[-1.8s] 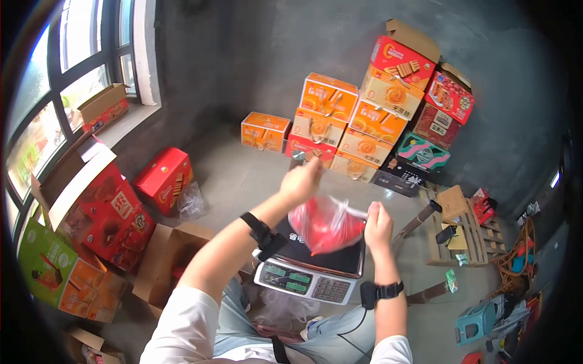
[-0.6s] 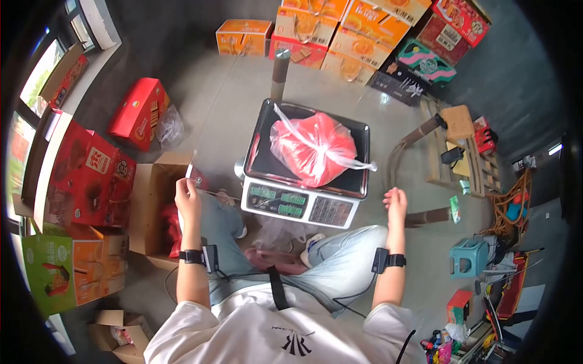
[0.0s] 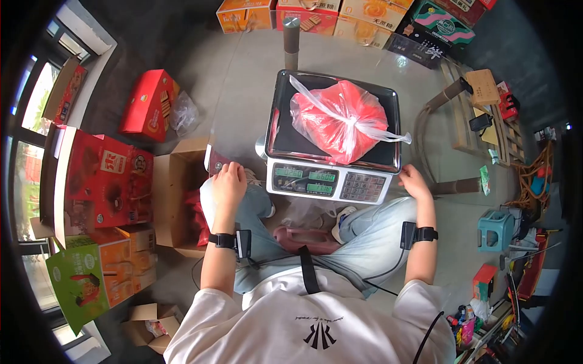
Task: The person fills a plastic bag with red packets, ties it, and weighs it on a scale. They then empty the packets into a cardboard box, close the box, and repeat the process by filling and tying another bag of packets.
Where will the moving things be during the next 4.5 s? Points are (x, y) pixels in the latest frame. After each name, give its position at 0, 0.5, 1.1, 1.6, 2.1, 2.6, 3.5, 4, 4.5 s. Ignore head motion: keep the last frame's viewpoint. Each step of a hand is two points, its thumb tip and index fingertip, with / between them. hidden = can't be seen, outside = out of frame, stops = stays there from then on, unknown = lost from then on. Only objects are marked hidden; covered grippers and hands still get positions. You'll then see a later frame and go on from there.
clear plastic bag for red packets: (340, 120) (340, 120) (340, 120) (340, 120) (340, 120) (340, 120) (336, 119) (333, 153) (167, 208)
left hand: (241, 168)/(237, 169) (275, 184)/(266, 181) (267, 179)/(263, 181) (268, 177)/(263, 179) (270, 180)/(266, 178) (273, 183)/(267, 177) (278, 180)/(268, 171) (276, 178)/(268, 169) (162, 210)/(160, 201)
right hand: (398, 171)/(399, 170) (397, 172)/(398, 170) (398, 172)/(399, 170) (398, 172)/(399, 170) (398, 171)/(399, 171) (393, 145)/(402, 126) (361, 129)/(362, 120) (376, 153)/(382, 151) (190, 209)/(195, 206)

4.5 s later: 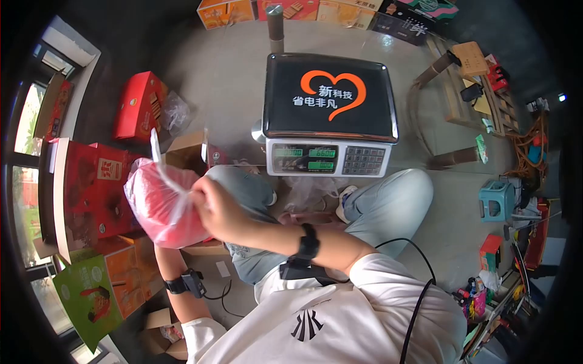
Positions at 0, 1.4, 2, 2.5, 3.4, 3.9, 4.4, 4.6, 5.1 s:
clear plastic bag for red packets: (169, 202) (203, 248) (199, 244) (198, 240) (199, 225) (200, 226) (199, 230) (196, 237) (184, 230)
left hand: (163, 206)/(161, 198) (199, 248)/(194, 239) (191, 246)/(187, 243) (173, 243)/(172, 245) (190, 249)/(197, 253) (201, 246)/(213, 251) (194, 247)/(202, 243) (175, 250)/(184, 245) (154, 254)/(161, 246)
right hand: (192, 197)/(197, 193) (205, 244)/(204, 241) (206, 246)/(204, 241) (210, 252)/(206, 244) (200, 245)/(200, 243) (199, 245)/(200, 244) (199, 242)/(198, 240) (201, 244)/(197, 241) (198, 252)/(186, 224)

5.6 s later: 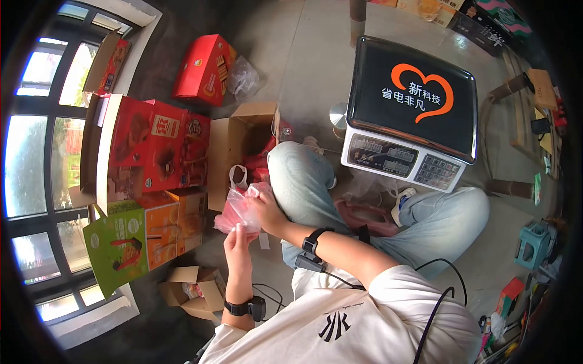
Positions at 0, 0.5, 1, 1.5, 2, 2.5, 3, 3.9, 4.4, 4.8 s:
clear plastic bag for red packets: (240, 209) (251, 214) (251, 210) (221, 204) (203, 197) (207, 194) (265, 181) (380, 206) (419, 174) (469, 165)
left hand: (239, 226)/(250, 226) (238, 217)/(249, 223) (241, 220)/(245, 222) (176, 209)/(184, 202) (159, 222)/(164, 210) (164, 224)/(167, 218) (253, 228)/(256, 214) (374, 200)/(370, 175) (379, 189)/(377, 178) (320, 142)/(323, 144)
right hand: (256, 210)/(249, 194) (257, 215)/(247, 208) (259, 210)/(248, 197) (257, 208)/(251, 193) (249, 216)/(246, 207) (252, 216)/(248, 211) (297, 203)/(275, 194) (379, 217)/(372, 198) (435, 182)/(443, 167) (467, 170)/(473, 161)

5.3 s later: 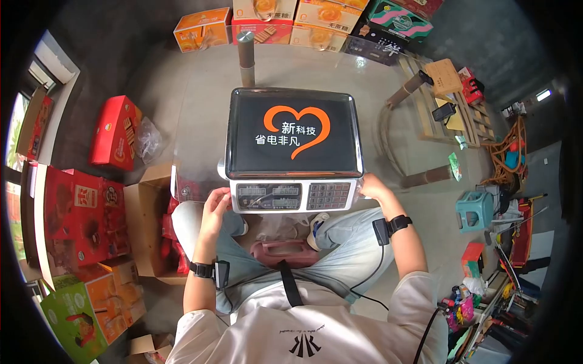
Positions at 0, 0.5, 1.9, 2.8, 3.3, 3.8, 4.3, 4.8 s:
open red cardboard box with brown flaps: (155, 223) (155, 223) (155, 223) (155, 223) (152, 240) (153, 237) (142, 240) (130, 247)
left hand: (226, 195)/(229, 190) (226, 194)/(230, 190) (228, 214)/(232, 209) (183, 296)/(169, 285) (178, 281)/(173, 276) (168, 277)/(170, 276) (159, 274)/(161, 274) (125, 272)/(125, 269)
right hand: (356, 190)/(354, 185) (354, 184)/(350, 184) (348, 176)/(349, 171) (350, 178)/(347, 172) (356, 173)/(357, 166) (357, 170)/(354, 166) stops

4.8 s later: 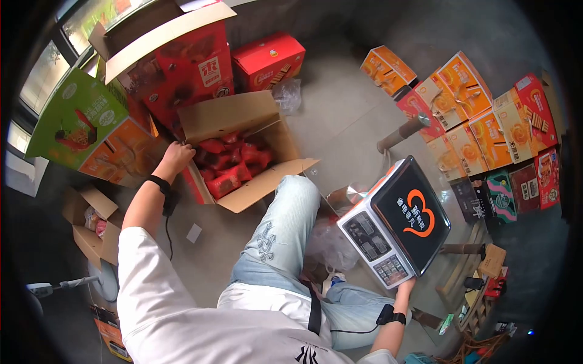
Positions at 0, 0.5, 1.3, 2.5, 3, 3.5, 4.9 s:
open red cardboard box with brown flaps: (239, 157) (223, 169) (211, 177) (305, 169) (492, 284) (458, 344) (469, 312)
left hand: (186, 158)/(188, 156) (181, 171)/(181, 167) (189, 197)/(187, 191) (273, 176)/(279, 131) unknown
right hand: (405, 270)/(405, 267) (407, 271)/(411, 267) (223, 198)/(232, 175) (391, 216)/(402, 180) unknown

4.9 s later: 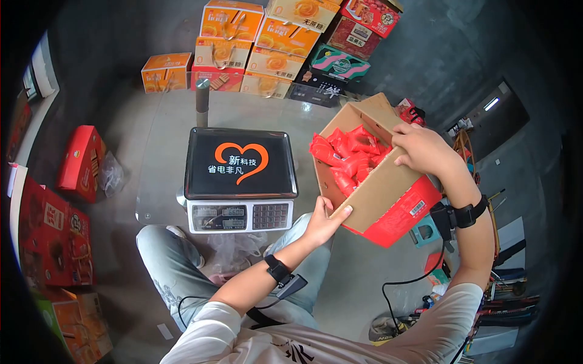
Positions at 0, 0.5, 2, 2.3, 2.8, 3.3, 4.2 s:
open red cardboard box with brown flaps: (375, 173) (353, 154) (343, 126) (344, 127) (335, 126) (321, 131) (318, 138)
left hand: (349, 210)/(330, 208) (323, 199)/(324, 204) (321, 185)/(337, 181) (319, 183)/(337, 180) (324, 185)/(337, 183) (323, 190)/(335, 189) (316, 197)/(326, 198)
right hand: (400, 164)/(400, 147) (370, 166)/(367, 155) (316, 171)/(316, 161) (314, 166)/(314, 156) (289, 170)/(289, 163) (259, 177)/(260, 173) (330, 192)/(303, 199)

